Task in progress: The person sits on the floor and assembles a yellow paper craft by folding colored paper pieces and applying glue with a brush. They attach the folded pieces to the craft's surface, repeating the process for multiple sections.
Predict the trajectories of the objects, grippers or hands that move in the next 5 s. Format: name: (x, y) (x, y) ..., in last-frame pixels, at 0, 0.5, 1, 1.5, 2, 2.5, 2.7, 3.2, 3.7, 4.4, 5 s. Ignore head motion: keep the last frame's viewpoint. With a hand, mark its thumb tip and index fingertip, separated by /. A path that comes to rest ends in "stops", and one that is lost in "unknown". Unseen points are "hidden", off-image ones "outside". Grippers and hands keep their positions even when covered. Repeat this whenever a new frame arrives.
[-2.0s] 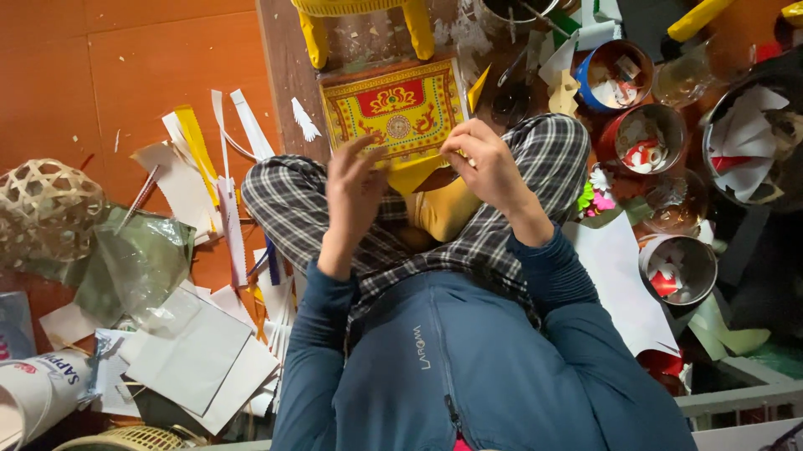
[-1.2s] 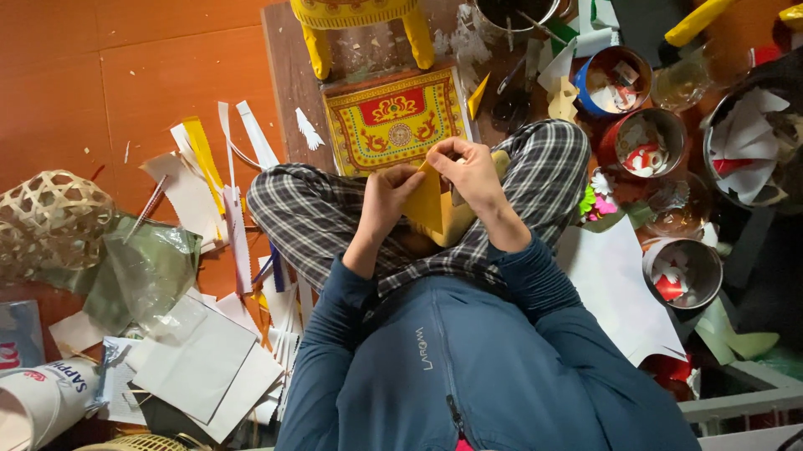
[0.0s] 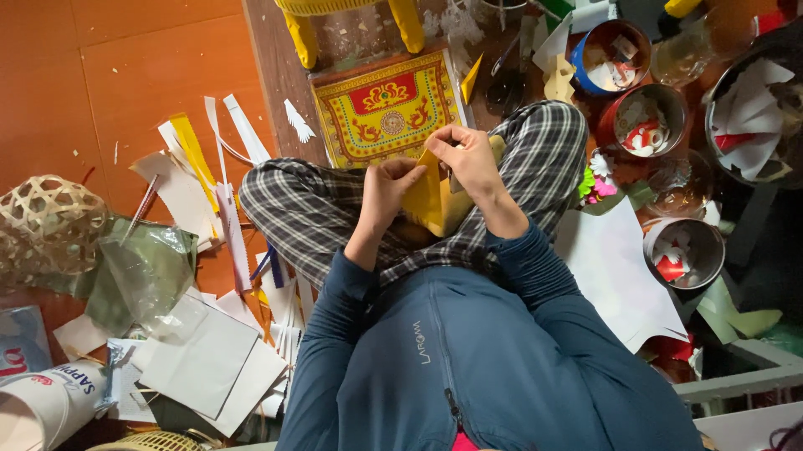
yellow paper piece folded into a cone: (425, 195) (422, 197) (419, 202) (422, 181) (404, 176) (395, 188) (395, 195) (407, 216) (427, 170) stops
left hand: (426, 170)/(423, 166) (421, 168)/(420, 167) (419, 178)/(414, 179) (404, 191)/(399, 188) (381, 175)/(377, 165) (376, 186)/(372, 185) (375, 199)/(379, 191) (419, 207)/(424, 214) (434, 180)/(432, 192) (432, 172)/(436, 189) (432, 164)/(437, 181)
right hand: (426, 142)/(428, 144) (429, 147)/(424, 151) (416, 169)/(417, 164) (434, 160)/(437, 155) (427, 163)/(430, 154) (428, 175)/(426, 169) (436, 178)/(431, 173) (432, 187)/(419, 187) (427, 160)/(425, 160) (434, 147)/(434, 150) (432, 149)/(430, 154)

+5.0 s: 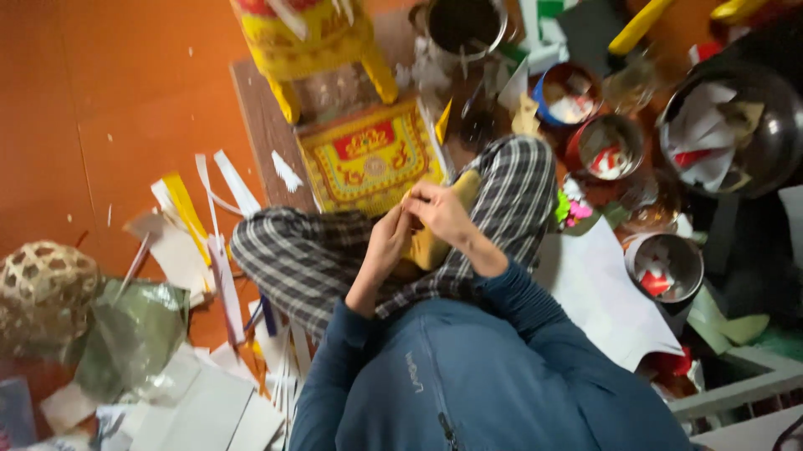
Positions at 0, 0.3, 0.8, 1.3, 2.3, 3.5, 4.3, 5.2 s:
yellow paper piece folded into a cone: (408, 213) (407, 213) (411, 223) (409, 223) (373, 203) (390, 217) (390, 226) (398, 192)
left hand: (408, 210)/(414, 225) (407, 216)/(407, 215) (405, 223)/(406, 226) (400, 224)/(399, 219) (375, 215)/(372, 207) (368, 221)/(369, 220) (381, 219)/(379, 211) (387, 219)/(383, 204)
right hand: (406, 197)/(405, 202) (404, 198)/(404, 201) (408, 193)/(409, 194) (415, 186)/(415, 188) (389, 230)/(381, 208) (410, 204)/(411, 200) (394, 222)/(394, 217) (394, 212)/(391, 206)

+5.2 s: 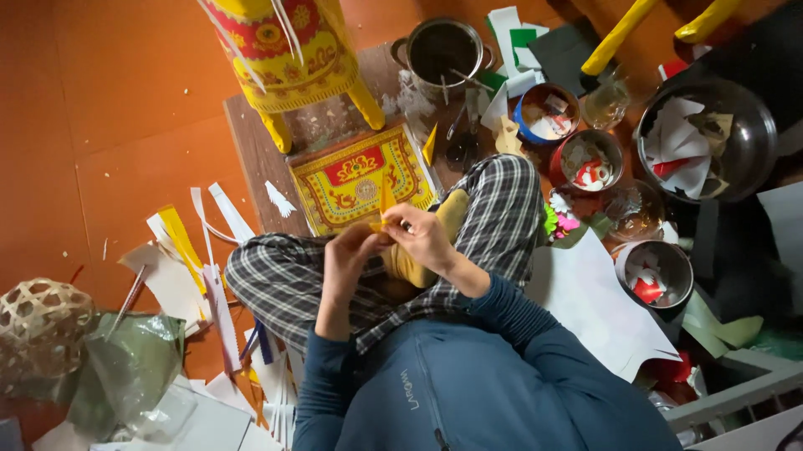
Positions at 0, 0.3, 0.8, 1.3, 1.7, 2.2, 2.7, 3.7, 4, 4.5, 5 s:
yellow paper piece folded into a cone: (385, 207) (381, 203) (385, 207) (394, 206) (410, 208) (388, 200) (399, 214) (393, 223) stops
small cream stapler: hidden hidden (450, 226) (413, 226) (404, 226) (425, 187) (465, 122) stops
left hand: (376, 234)/(371, 219) (374, 230)/(379, 230) (372, 227)/(377, 229) (379, 225)/(382, 225) (382, 234)/(392, 211) (387, 226)/(386, 225) (395, 226)/(392, 218) (385, 231)/(386, 225) (385, 230)/(386, 223) (388, 228)/(389, 221) (387, 228)/(389, 229)
right hand: (381, 227)/(378, 220) (377, 231)/(375, 210) (422, 219)/(430, 208) (414, 228)/(409, 214) (392, 223)/(403, 227) (419, 184)/(423, 182) (406, 192)/(395, 178) (425, 94)/(430, 77) (405, 74)/(419, 64) (411, 93)/(418, 72) (400, 218)/(386, 205)

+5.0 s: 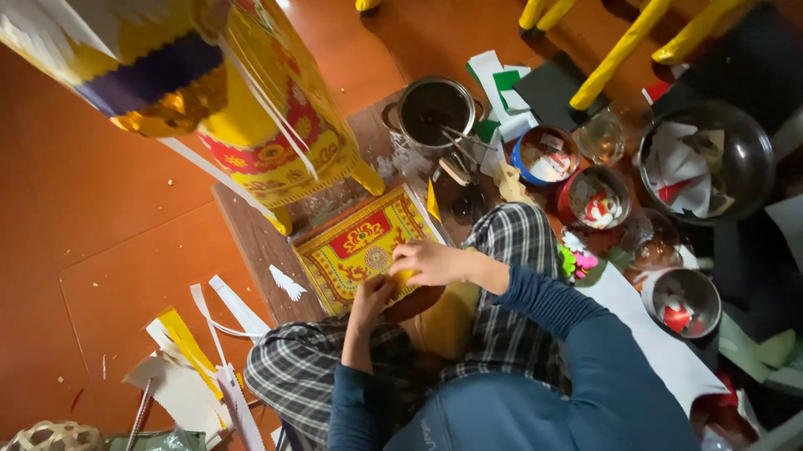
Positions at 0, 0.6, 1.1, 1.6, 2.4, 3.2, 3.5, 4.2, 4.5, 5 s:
yellow paper piece folded into a cone: (400, 281) (401, 289) (408, 293) (377, 271) (380, 278) (393, 265) (385, 257) (397, 266) (399, 263) (410, 264)
left hand: (395, 286)/(397, 286) (404, 307)/(402, 306) (391, 301)/(394, 298) (373, 279)/(380, 277) (383, 297)/(383, 281) (394, 281)/(389, 269) (393, 274)/(387, 265) (403, 273)/(399, 266) (400, 273)/(400, 268) (407, 276)/(406, 275)
right hand: (406, 281)/(391, 270) (410, 295)/(408, 295) (422, 283)/(430, 284) (565, 247)/(565, 245) (655, 259)/(654, 252) (439, 271)/(427, 246) (418, 276)/(406, 254) (405, 284)/(403, 263) (404, 286)/(402, 270) (399, 270)/(408, 270)

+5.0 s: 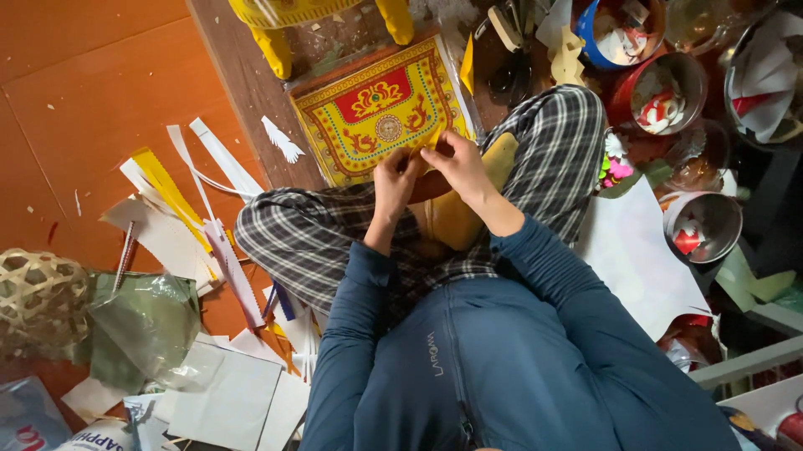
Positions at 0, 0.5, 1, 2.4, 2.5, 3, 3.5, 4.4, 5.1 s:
yellow paper piece folded into a cone: (427, 144) (426, 146) (429, 153) (422, 143) (422, 147) (425, 149) (424, 150) (422, 154) (404, 160)
left hand: (420, 158)/(420, 156) (422, 161)/(420, 163) (422, 163)/(418, 163) (412, 157)/(408, 164) (415, 159)/(412, 161) (420, 162)/(420, 156) (418, 167)/(418, 164) (419, 165)/(415, 166) (403, 168)/(404, 161)
right hand: (414, 150)/(424, 150) (420, 148)/(426, 148) (426, 147)/(429, 145) (426, 146)/(427, 139) (422, 149)/(423, 142) (424, 155)/(419, 152) (429, 147)/(433, 154) (427, 148)/(432, 156) (443, 98)/(439, 79)

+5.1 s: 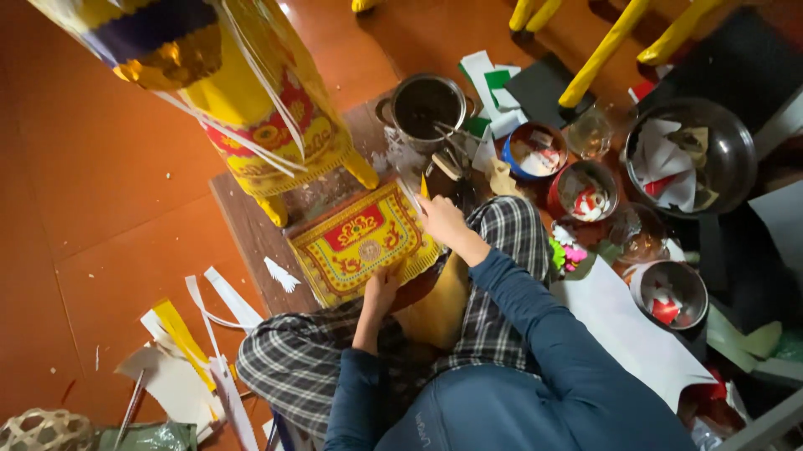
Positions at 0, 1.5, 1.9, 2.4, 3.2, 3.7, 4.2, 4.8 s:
yellow paper piece folded into a cone: (395, 268) (387, 268) (386, 270) (383, 267) (385, 259) (381, 260) stops
folded yellow paper cone: (424, 189) (357, 248) (364, 252) (373, 254) (386, 279) (389, 283) (400, 243) (400, 250)
left hand: (395, 275)/(396, 269) (365, 266)/(367, 258) (371, 269)/(373, 258) (375, 266)/(373, 260) (394, 285)/(397, 285) (392, 286)/(393, 285) (370, 264)/(374, 264) (358, 267)/(365, 260)
right hand: (420, 215)/(414, 201) (385, 131)/(402, 116) (386, 149)/(392, 120) (403, 149)/(407, 129) (406, 286)/(398, 284) (412, 274)/(413, 274) (524, 232)/(520, 223) (646, 258)/(644, 256)

